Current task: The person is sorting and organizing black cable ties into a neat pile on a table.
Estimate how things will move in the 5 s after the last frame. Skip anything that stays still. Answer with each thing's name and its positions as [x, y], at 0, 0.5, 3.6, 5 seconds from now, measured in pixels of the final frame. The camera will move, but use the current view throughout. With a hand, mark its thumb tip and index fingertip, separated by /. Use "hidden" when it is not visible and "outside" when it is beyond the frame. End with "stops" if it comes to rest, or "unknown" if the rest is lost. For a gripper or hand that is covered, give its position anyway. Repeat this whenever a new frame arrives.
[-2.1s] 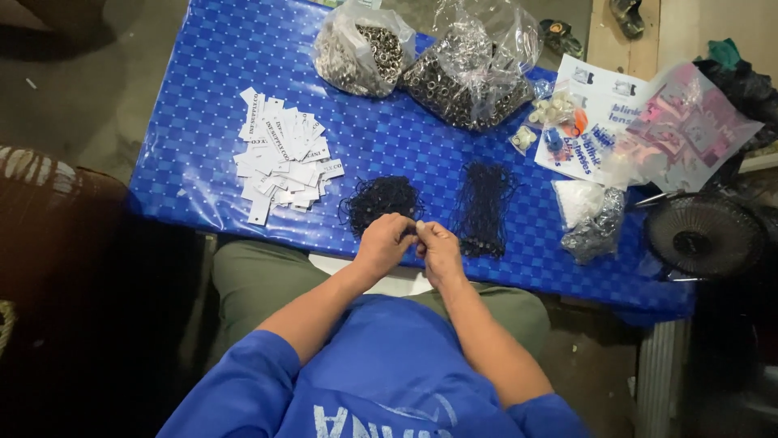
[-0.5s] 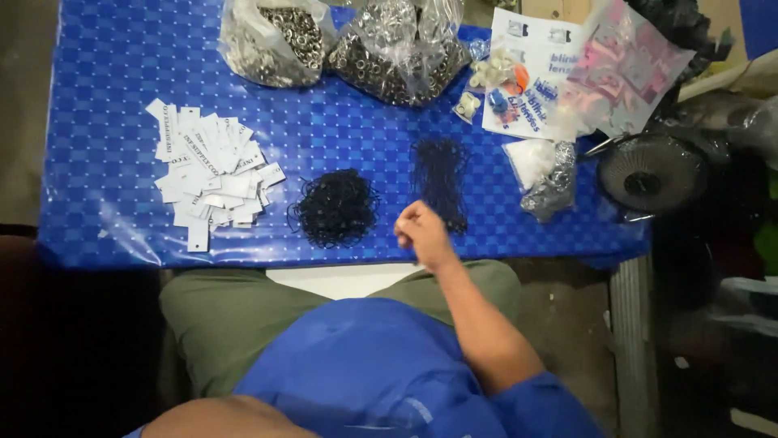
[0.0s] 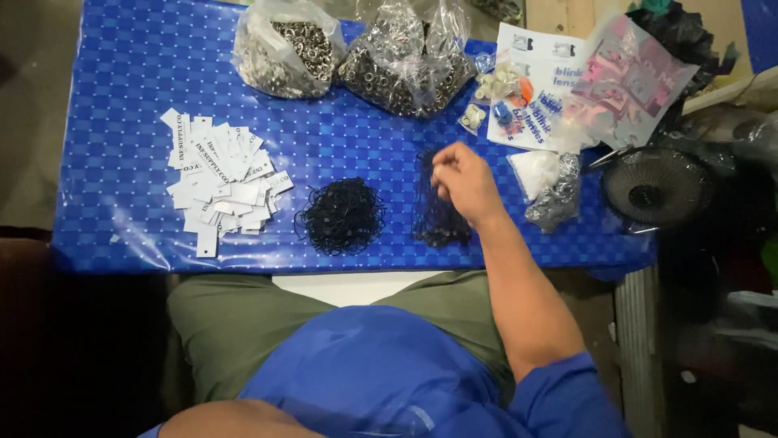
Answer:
black cable tie: [432, 183] [430, 205] hidden hidden
right hand: [440, 171]/[436, 163] [433, 195]/[435, 189] [504, 367]/[536, 382] [457, 243]/[451, 242]

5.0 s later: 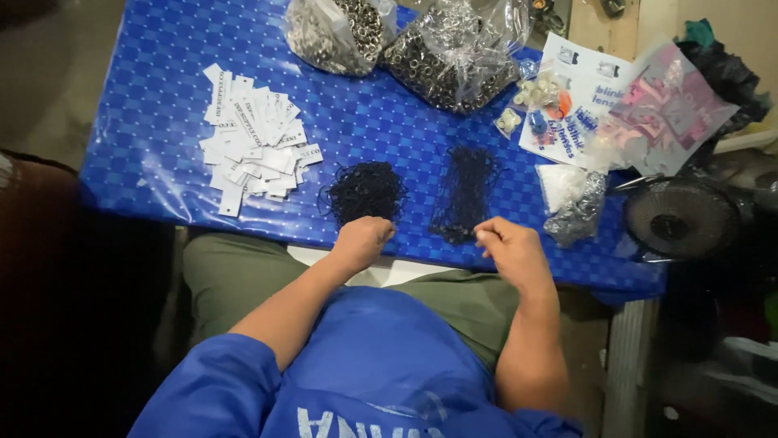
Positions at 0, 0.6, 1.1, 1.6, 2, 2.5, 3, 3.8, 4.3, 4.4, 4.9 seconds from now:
black cable tie: [472, 234] [505, 147] [447, 215] [456, 224] [476, 229] [464, 226] hidden hidden hidden hidden hidden
black cable tie: hidden hidden hidden hidden hidden hidden hidden [415, 240] [480, 190] [483, 169] [447, 202]
left hand: [389, 235]/[384, 238] [369, 221]/[366, 203] [365, 229]/[364, 205] [365, 231]/[365, 205] [365, 230]/[365, 204] [367, 212]/[360, 210] [369, 190]/[361, 180] [397, 242]/[407, 209] [391, 236]/[386, 230] [388, 238]/[389, 224] [378, 242]/[383, 223]
right hand: [481, 234]/[475, 233] [509, 142]/[509, 147] [447, 223]/[451, 219] [461, 230]/[459, 225] [479, 236]/[479, 231] [467, 235]/[465, 230] [410, 241]/[412, 231] [419, 245]/[417, 242] [483, 184]/[483, 180] [489, 162]/[489, 160] [450, 202]/[451, 199]

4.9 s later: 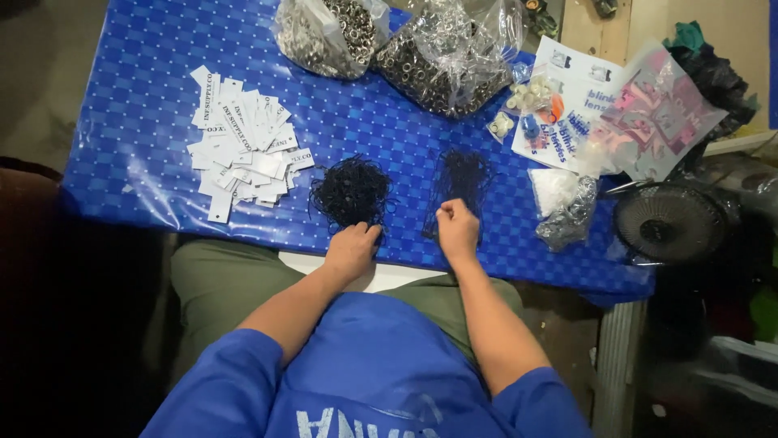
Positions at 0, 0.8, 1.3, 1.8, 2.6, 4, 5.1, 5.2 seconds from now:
black cable tie: hidden hidden [388, 240] [453, 222] [492, 219] hidden hidden hidden
left hand: [372, 249]/[376, 230] [368, 248]/[378, 226] [381, 241]/[387, 221] [383, 241]/[382, 238] [374, 250]/[373, 237] [376, 235]/[374, 237] [374, 232]/[371, 232] [374, 228]/[370, 228]
right hand: [443, 210]/[444, 206] [392, 239]/[388, 225] [389, 241]/[393, 241] [459, 220]/[456, 214] [499, 222]/[496, 223] [403, 264]/[402, 261] [401, 271]/[400, 260] [401, 271]/[400, 261]

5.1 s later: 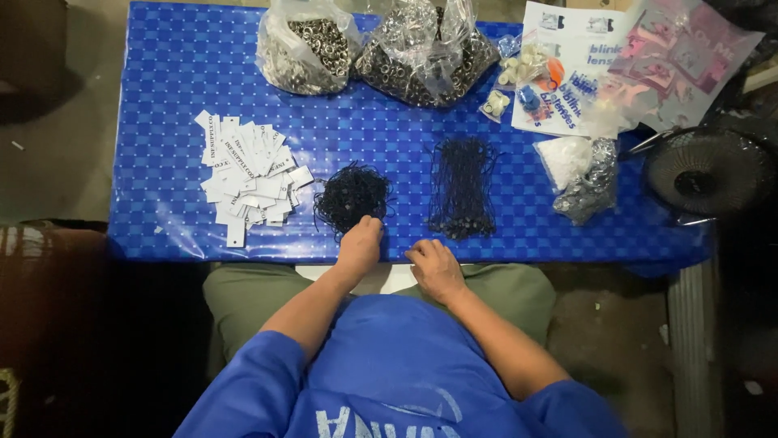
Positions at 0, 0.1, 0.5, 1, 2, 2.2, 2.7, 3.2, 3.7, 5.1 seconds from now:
black cable tie: hidden hidden hidden [376, 227] [389, 228] [385, 229] [385, 235] [375, 239] [389, 238] [463, 147]
left hand: [379, 233]/[377, 233] [377, 229]/[373, 230] [370, 219]/[370, 221] [361, 219]/[360, 217] [377, 228]/[380, 229] [375, 227]/[381, 230] [379, 236]/[383, 238] [373, 235]/[378, 229] [379, 246]/[380, 239] [369, 241]/[362, 232]
right hand: [414, 267]/[410, 257] [414, 267]/[411, 258] [392, 245]/[391, 230] [383, 234]/[389, 233] [402, 230]/[400, 220] [391, 232]/[389, 224] [392, 233]/[392, 235] [375, 246]/[377, 238] [392, 236]/[393, 237] [467, 141]/[464, 141]

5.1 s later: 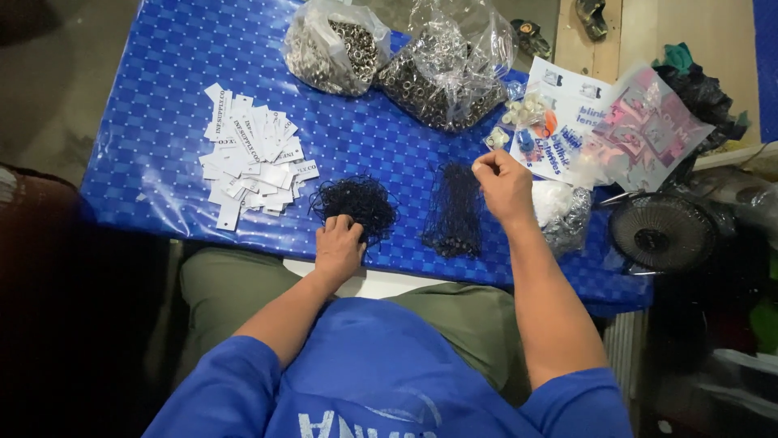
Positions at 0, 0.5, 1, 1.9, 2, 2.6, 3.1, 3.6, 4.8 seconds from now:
black cable tie: [474, 174] [480, 172] [435, 228] [459, 186] [449, 202] [429, 231] hidden hidden hidden
left hand: [362, 247]/[357, 237] [361, 252]/[358, 238] [360, 253]/[358, 236] [362, 258]/[359, 238] [362, 258]/[359, 238] [361, 260]/[359, 238] [331, 195]/[332, 194] [336, 191]/[333, 190] [369, 188]/[369, 181]
right hand: [479, 169]/[476, 168] [484, 163]/[482, 158] [435, 234]/[436, 229] [461, 186]/[462, 173] [451, 204]/[452, 191] [427, 247]/[427, 238] [405, 264]/[402, 259] [399, 269]/[396, 264] [399, 271]/[395, 266]

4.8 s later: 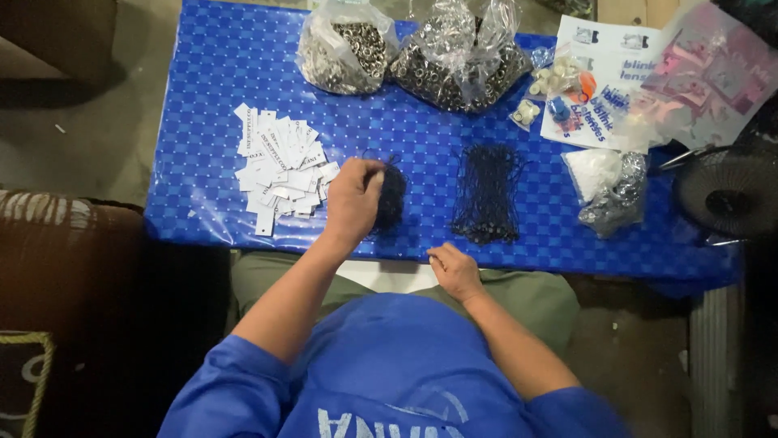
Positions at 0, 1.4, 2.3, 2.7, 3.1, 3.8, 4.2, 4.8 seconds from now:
black cable tie: hidden [405, 237] [422, 241] [419, 238] [416, 238] [466, 224] [489, 197] [481, 190]
left hand: [380, 177]/[381, 170] [400, 241]/[407, 224] [404, 246]/[403, 247] [384, 223]/[381, 223] [375, 209]/[373, 210] [406, 237]/[405, 238] [407, 250]/[408, 243] [400, 246]/[400, 235]
right hand: [430, 259]/[426, 254] [411, 245]/[403, 238] [443, 232]/[440, 228] [438, 236]/[440, 231] [431, 238]/[436, 236] [473, 218]/[470, 216] [494, 192]/[492, 193] [484, 188]/[488, 192]

